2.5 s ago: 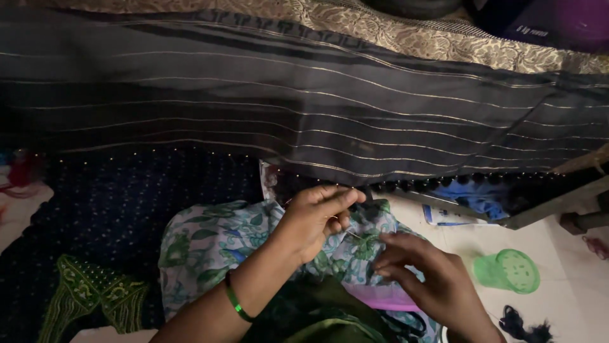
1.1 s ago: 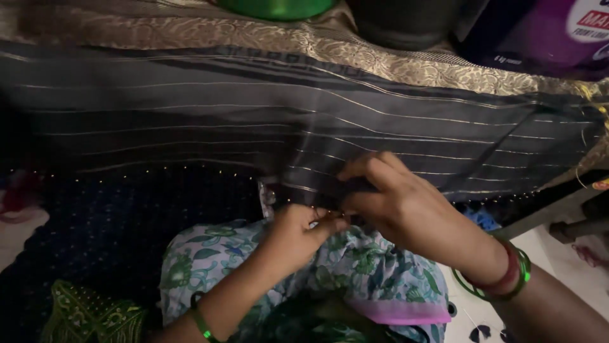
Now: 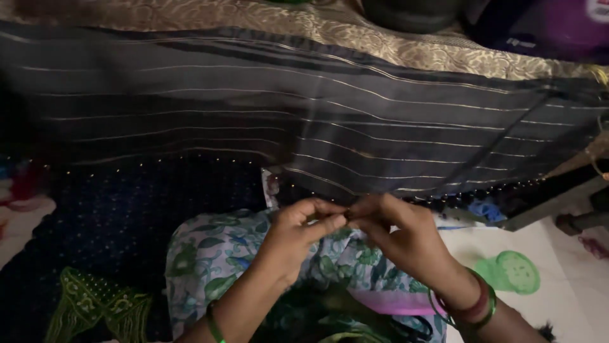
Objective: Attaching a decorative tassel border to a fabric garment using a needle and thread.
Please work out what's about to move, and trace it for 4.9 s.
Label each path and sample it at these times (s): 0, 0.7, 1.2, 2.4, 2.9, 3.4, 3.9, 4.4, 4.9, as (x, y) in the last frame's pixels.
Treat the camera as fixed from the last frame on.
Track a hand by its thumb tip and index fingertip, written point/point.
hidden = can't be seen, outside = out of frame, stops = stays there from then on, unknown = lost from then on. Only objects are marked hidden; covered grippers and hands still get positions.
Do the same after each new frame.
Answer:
black saree with gold stripes: (309, 114) (317, 107) (311, 109) (319, 121) (315, 117) (318, 118) (321, 123) (315, 123) (321, 125)
left hand: (340, 219)/(342, 214) (340, 213)/(334, 209) (333, 213)/(335, 210) (338, 214)/(332, 206) (348, 221)/(341, 213) (341, 214)/(337, 213) (339, 222)/(339, 216) (333, 217)/(329, 216) (332, 237)/(334, 233)
right hand: (357, 227)/(356, 209) (348, 210)/(333, 194) (346, 219)/(343, 197) (351, 207)/(346, 208) (351, 209)/(347, 209) (346, 206)/(345, 202) (363, 224)/(353, 211) (348, 223)/(339, 204) (356, 207)/(355, 202)

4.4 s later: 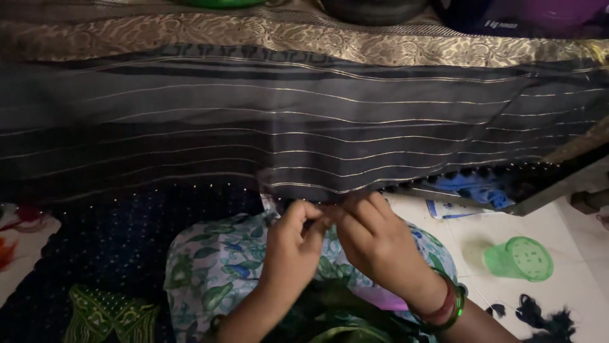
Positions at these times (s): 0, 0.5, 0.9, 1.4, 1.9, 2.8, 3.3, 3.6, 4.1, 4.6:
black saree with gold stripes: (300, 124) (307, 126) (304, 125) (308, 126) (304, 123) (299, 120) (300, 121) (302, 124) (310, 126) (313, 127)
short gold thread: hidden hidden (334, 218) (342, 220) (332, 217) (333, 200) (334, 214) (338, 216) (346, 219) (339, 214)
left hand: (329, 220)/(325, 219) (328, 241)/(329, 237) (344, 246)/(338, 232) (320, 232)/(332, 217) (322, 213)/(315, 217) (326, 217)/(328, 216) (329, 222)/(326, 219) (336, 227)/(331, 223) (333, 223)/(326, 222) (325, 221)/(322, 219)
right hand: (342, 228)/(329, 209) (349, 210)/(346, 206) (344, 227)/(340, 227) (357, 227)/(354, 219) (362, 230)/(341, 220) (344, 219)/(342, 204) (348, 224)/(344, 212) (356, 224)/(357, 211) (365, 228)/(366, 225) (354, 230)/(356, 228)

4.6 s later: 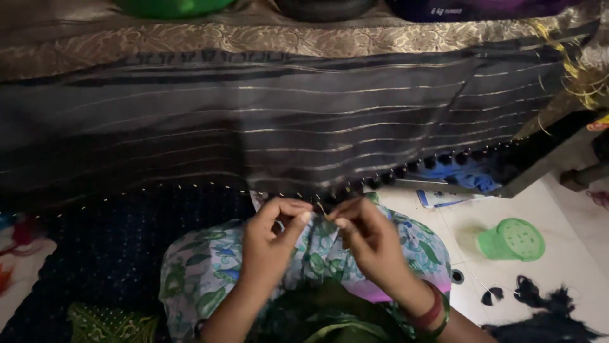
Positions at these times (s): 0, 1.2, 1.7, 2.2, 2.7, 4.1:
black saree with gold stripes: (285, 124) (289, 95) (273, 104) (271, 103) stops
black-handled scissors: hidden (416, 321) (381, 253) (404, 250) (409, 219) (412, 315)
short gold thread: (322, 209) (311, 177) (310, 196) (316, 201) (309, 196) hidden
left hand: (309, 216)/(305, 215) (312, 192)/(309, 190) (302, 202)/(301, 206) (304, 202)/(303, 189) (305, 208)/(308, 208) (347, 263)/(343, 249)
right hand: (339, 223)/(340, 220) outside (424, 310)/(420, 300) (421, 293)/(427, 278) (434, 263)/(455, 234) (408, 270)/(399, 255)

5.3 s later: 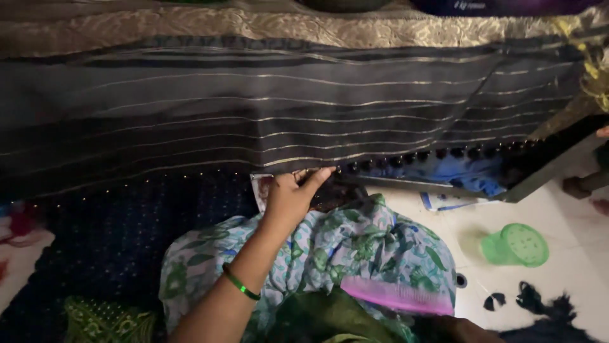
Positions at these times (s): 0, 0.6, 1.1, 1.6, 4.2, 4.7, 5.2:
black saree with gold stripes: (290, 105) (295, 99) (295, 99) (298, 99) (303, 87) stops
black-handled scissors: (404, 321) (408, 214) (389, 193) (392, 194) (369, 294) stops
black thread bundle with needle: (529, 297) (529, 297) (529, 297) (529, 297) (529, 297) (529, 297) (566, 247)
left hand: (326, 171)/(328, 162) (324, 188)/(328, 187) (322, 192)/(331, 194) (323, 189)/(328, 189) (249, 114)/(266, 98) unknown
right hand: outside/(435, 336) (427, 265)/(441, 240) (410, 248)/(414, 203) (412, 245)/(423, 216) (461, 274)/(458, 269) (480, 273)/(489, 275) (514, 253)/(515, 256)

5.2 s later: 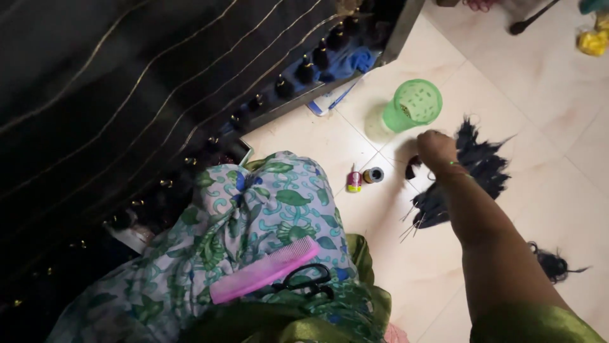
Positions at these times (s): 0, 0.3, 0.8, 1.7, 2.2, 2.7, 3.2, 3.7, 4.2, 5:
pink comb: (265, 271) (265, 271) (265, 271) (265, 271) (265, 271) (254, 289) (373, 180) (304, 191) (365, 153) (349, 169)
black thread bundle with needle: (457, 138) (456, 134) (410, 183) outside outside (261, 276) (273, 254) (271, 257) (279, 268) (276, 271)
right hand: (425, 141)/(428, 143) (477, 122)/(477, 118) outside outside (153, 332)/(159, 311) (291, 290)/(275, 275) (377, 226)/(384, 201) (346, 213)/(346, 202) (353, 201)/(356, 189) (346, 217)/(352, 206)

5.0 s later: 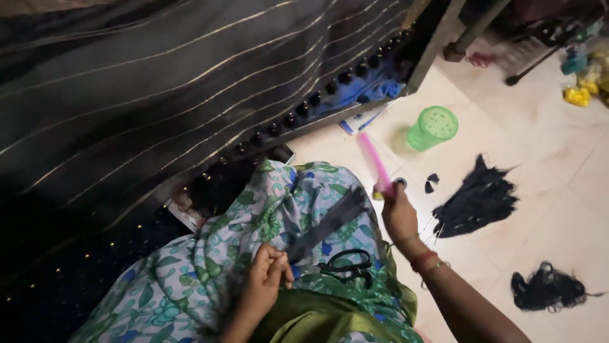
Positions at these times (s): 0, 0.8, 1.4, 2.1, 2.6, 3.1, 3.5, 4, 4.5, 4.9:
black saree with gold stripes: (186, 86) (186, 86) (186, 86) (186, 86) (186, 86) (186, 86) (186, 86) (187, 116) (195, 130) (201, 135)
pink comb: (376, 165) (351, 184) (342, 183) (337, 189) (378, 167) (280, 278) stops
black thread bundle with needle: (326, 225) (323, 228) (317, 227) (310, 228) (319, 224) (285, 251) (274, 238) (293, 192) (241, 243) (231, 227)
left hand: (284, 257)/(281, 260) (279, 256)/(276, 259) (274, 255)/(271, 257) (267, 257)/(264, 261) (273, 254)/(273, 256) (278, 260)/(271, 256) (270, 261)/(269, 261) (196, 208)/(189, 188) (207, 216)/(205, 208) (222, 241)/(218, 229)
right hand: (374, 203)/(379, 195) (374, 212)/(379, 192) (371, 214)/(373, 201) (373, 213)/(376, 202) (385, 193)/(389, 188) (305, 259)/(292, 245) (324, 160)/(320, 157) (314, 139)/(304, 113) (253, 221)/(233, 217) (251, 219)/(222, 215)

